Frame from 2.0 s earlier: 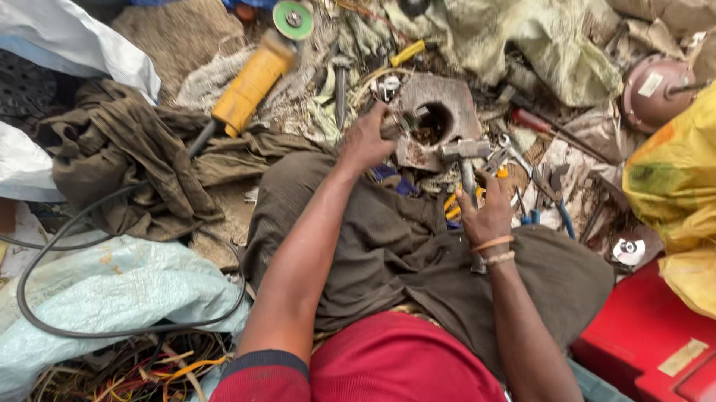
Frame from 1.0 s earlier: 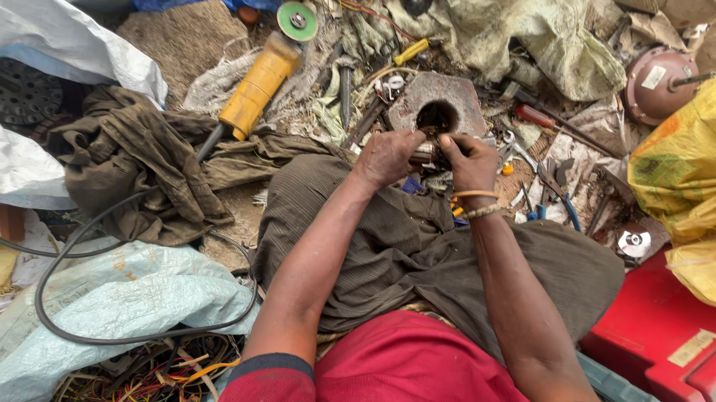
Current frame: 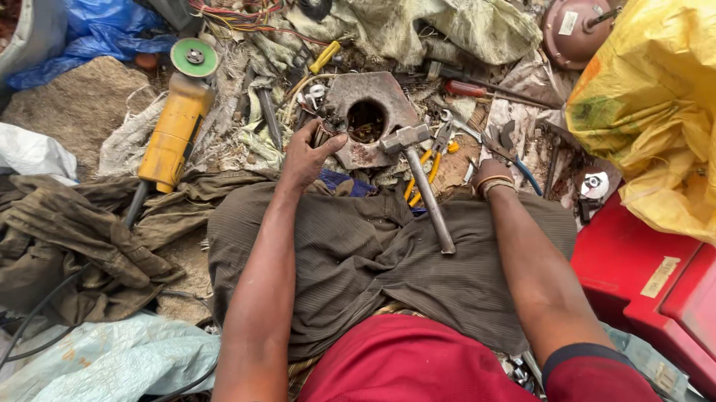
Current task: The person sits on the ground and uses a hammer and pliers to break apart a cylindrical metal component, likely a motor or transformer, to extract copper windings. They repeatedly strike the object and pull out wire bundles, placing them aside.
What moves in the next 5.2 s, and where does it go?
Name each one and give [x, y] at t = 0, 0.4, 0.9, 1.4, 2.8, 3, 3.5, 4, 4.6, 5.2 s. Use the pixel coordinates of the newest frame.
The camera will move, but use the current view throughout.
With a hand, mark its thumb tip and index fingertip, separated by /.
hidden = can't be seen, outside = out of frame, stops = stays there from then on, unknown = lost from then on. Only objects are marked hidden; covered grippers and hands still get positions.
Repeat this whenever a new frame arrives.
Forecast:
cylindrical motor armature with copper windings: [322, 135] [321, 129] [294, 126] [307, 131] [324, 132] [318, 131] [308, 130] [302, 139] [308, 139] [309, 137]
blue-handled screwdriver: [485, 163] [489, 148] [406, 166] [391, 167] [363, 162] [355, 172] [376, 160] [365, 159] [345, 169] [374, 166]
left hand: [347, 141]/[318, 120] [331, 124]/[331, 111] [267, 108]/[302, 102] [287, 108]/[315, 106] [350, 132]/[321, 116] [341, 125]/[332, 124] [285, 119]/[320, 110] [279, 112]/[317, 110] [287, 110]/[323, 126] [294, 109]/[314, 116]
right hand: [474, 178]/[482, 167] [507, 111]/[505, 101] [406, 173]/[405, 151] [386, 175]/[389, 153] [360, 168]/[353, 148] [347, 170]/[346, 149] [366, 167]/[365, 145] [356, 169]/[354, 148] [336, 172]/[335, 150] [363, 174]/[363, 151]

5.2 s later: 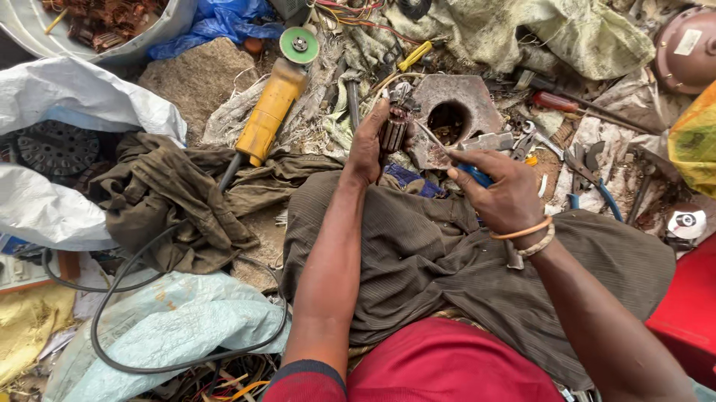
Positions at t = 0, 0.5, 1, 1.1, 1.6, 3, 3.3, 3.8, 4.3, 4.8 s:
cylindrical motor armature with copper windings: [393, 133] [395, 139] [390, 135] [390, 137] [408, 127] [404, 125] [404, 128] [405, 137] [396, 134] [434, 148]
blue-handled screwdriver: [467, 169] [462, 161] [421, 173] [436, 175] [471, 171] [441, 166] [461, 167] [464, 165] [430, 171] [480, 153]
left hand: [385, 104]/[401, 113] [385, 103]/[407, 117] [376, 103]/[403, 115] [378, 104]/[404, 113] [422, 132]/[421, 108] [422, 122]/[419, 121] [418, 120]/[416, 116] [391, 106]/[415, 111] [389, 104]/[405, 109] [453, 166]/[445, 122]
right hand: [449, 175]/[451, 153] [444, 167]/[444, 148] [413, 172]/[418, 151] [422, 177]/[428, 157] [453, 176]/[455, 154] [434, 172]/[433, 154] [445, 171]/[448, 151] [450, 171]/[450, 151] [422, 171]/[430, 148] [453, 144]/[460, 138]

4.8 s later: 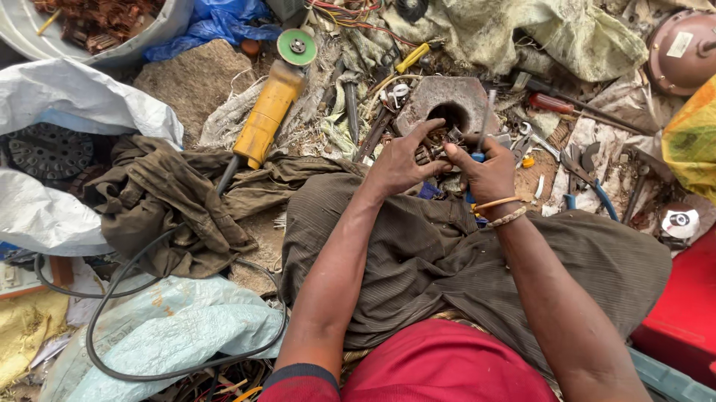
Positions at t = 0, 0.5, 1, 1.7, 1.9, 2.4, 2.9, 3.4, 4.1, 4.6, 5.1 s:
steel hammer: [497, 179] [497, 179] [497, 179] [497, 179] [497, 179] [497, 179] [497, 179] [497, 179] [481, 170] [449, 164] [443, 167]
cylindrical motor armature with copper windings: [432, 150] [443, 153] [436, 140] [426, 121] [423, 116] [427, 131] [423, 134] [418, 134] [392, 146] [394, 148] [396, 152]
blue-handled screwdriver: [478, 154] [501, 171] [427, 104] [392, 121] [477, 190] [484, 187] [494, 174] [531, 167] [526, 156] stops
small round metal and copper motor end piece: [454, 136] [518, 124] [413, 47] hidden hidden hidden hidden hidden hidden hidden hidden
left hand: [451, 167]/[443, 124] [450, 151]/[445, 144] [416, 115]/[408, 107] [424, 120]/[411, 91] [442, 130]/[433, 92] [437, 147]/[436, 111] [422, 126]/[432, 110] [416, 148]/[418, 132] [390, 146]/[389, 136] [393, 150]/[392, 144] [396, 147]/[397, 140]
right hand: [451, 146]/[457, 139] [512, 125]/[523, 118] [413, 80]/[425, 58] [373, 135]/[375, 116] [454, 189]/[456, 177] [479, 192]/[479, 174] [492, 181]/[498, 163] [516, 177]/[527, 165] [472, 184]/[473, 192] [449, 179]/[462, 176] [441, 181]/[451, 177]

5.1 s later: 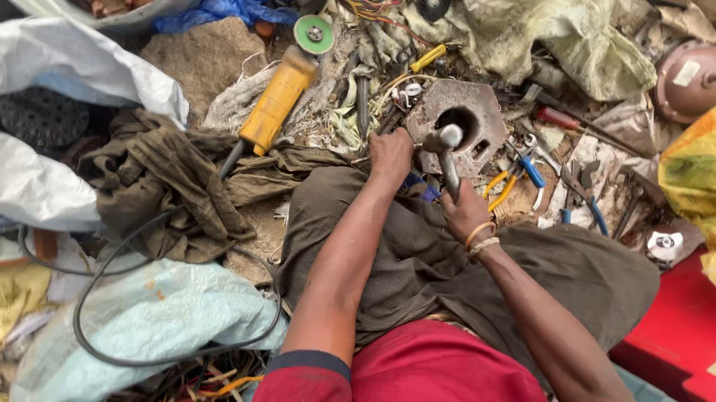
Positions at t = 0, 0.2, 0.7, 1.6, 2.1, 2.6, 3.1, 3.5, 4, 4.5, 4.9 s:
steel hammer: [449, 171] [522, 160] [494, 165] [482, 200] [478, 203] stops
cylindrical motor armature with copper windings: [399, 151] [399, 150] [400, 150] [400, 141] [393, 122] [387, 117] [400, 118] [419, 123] [416, 127] [386, 130] [386, 139]
left hand: [401, 146]/[401, 139] [399, 148]/[401, 139] [396, 150]/[398, 143] [396, 146]/[398, 131] [398, 130]/[388, 117] [405, 117]/[374, 102] [420, 124]/[394, 104] [439, 118]/[432, 119] [420, 113]/[424, 109] [406, 124]/[358, 112] [398, 153]/[380, 126]
right hand: [443, 185]/[453, 182] [491, 184]/[501, 182] [471, 185]/[488, 188] [456, 211]/[470, 201] [432, 194]/[437, 186] [423, 102]/[425, 103] [383, 6]/outside [499, 203]/[503, 193] [437, 184]/[450, 170] [453, 204]/[460, 203] [449, 199]/[452, 202]

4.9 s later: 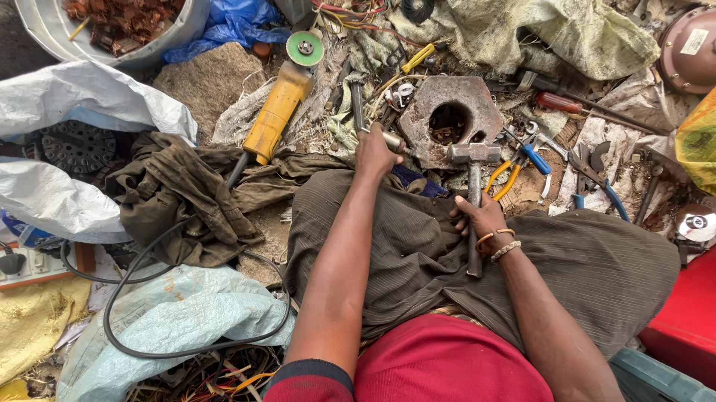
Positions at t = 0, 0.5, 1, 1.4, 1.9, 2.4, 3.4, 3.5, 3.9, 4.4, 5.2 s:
steel hammer: [474, 192] [473, 193] [474, 192] [472, 193] [638, 150] [543, 128] [477, 156] [513, 136] [511, 152] [486, 195] [469, 211]
cylindrical motor armature with copper windings: [388, 141] [383, 134] [368, 141] [395, 143] [404, 142] [406, 143] [405, 144] [406, 145] [405, 144] [411, 142] [381, 123]
left hand: [401, 153]/[381, 128] [384, 152]/[386, 145] [376, 149]/[363, 124] [387, 147]/[388, 136] [398, 138]/[399, 139] [400, 142]/[401, 139] [401, 146]/[401, 140] [400, 147]/[401, 144] [399, 148]/[399, 153] [404, 141]/[409, 135] [397, 132]/[382, 122]
right hand: [454, 194]/[458, 197] [456, 190]/[457, 194] [456, 190]/[451, 191] [456, 189]/[460, 195] [562, 169]/[569, 165] [515, 161]/[526, 167] [459, 177]/[471, 176] [490, 165]/[499, 167] [474, 161]/[485, 162] [466, 202]/[489, 185] [510, 177]/[530, 173]

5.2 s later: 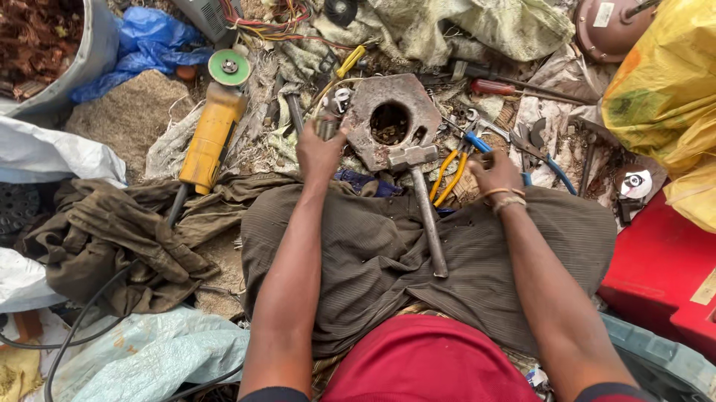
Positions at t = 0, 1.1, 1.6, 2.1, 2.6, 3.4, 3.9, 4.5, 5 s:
steel hammer: [422, 195] [422, 195] [422, 195] [422, 195] [422, 195] [422, 195] [405, 186] [285, 116] [313, 103]
cylindrical motor armature with copper windings: [327, 128] [412, 164] [401, 169] [417, 202] [411, 199] [414, 174] [471, 129] [452, 134] [422, 149]
yellow-handled pliers: [453, 168] [473, 166] [475, 198] [458, 202] [462, 204] [461, 201] [490, 171] [480, 172] [458, 181]
left hand: [343, 136]/[327, 127] [413, 184]/[392, 142] [386, 152]/[405, 133] [418, 173]/[426, 176] [415, 172]/[418, 166] [425, 192]/[397, 157] [414, 191]/[401, 186] [301, 112]/[296, 112] [416, 174]/[400, 132]
right hand: [460, 162]/[479, 156] [475, 181]/[450, 152] [478, 219]/[451, 193] [455, 227]/[454, 186] [460, 223]/[454, 184] [449, 204]/[460, 189] [474, 175]/[476, 175] [460, 185]/[468, 176] [441, 196]/[461, 178]

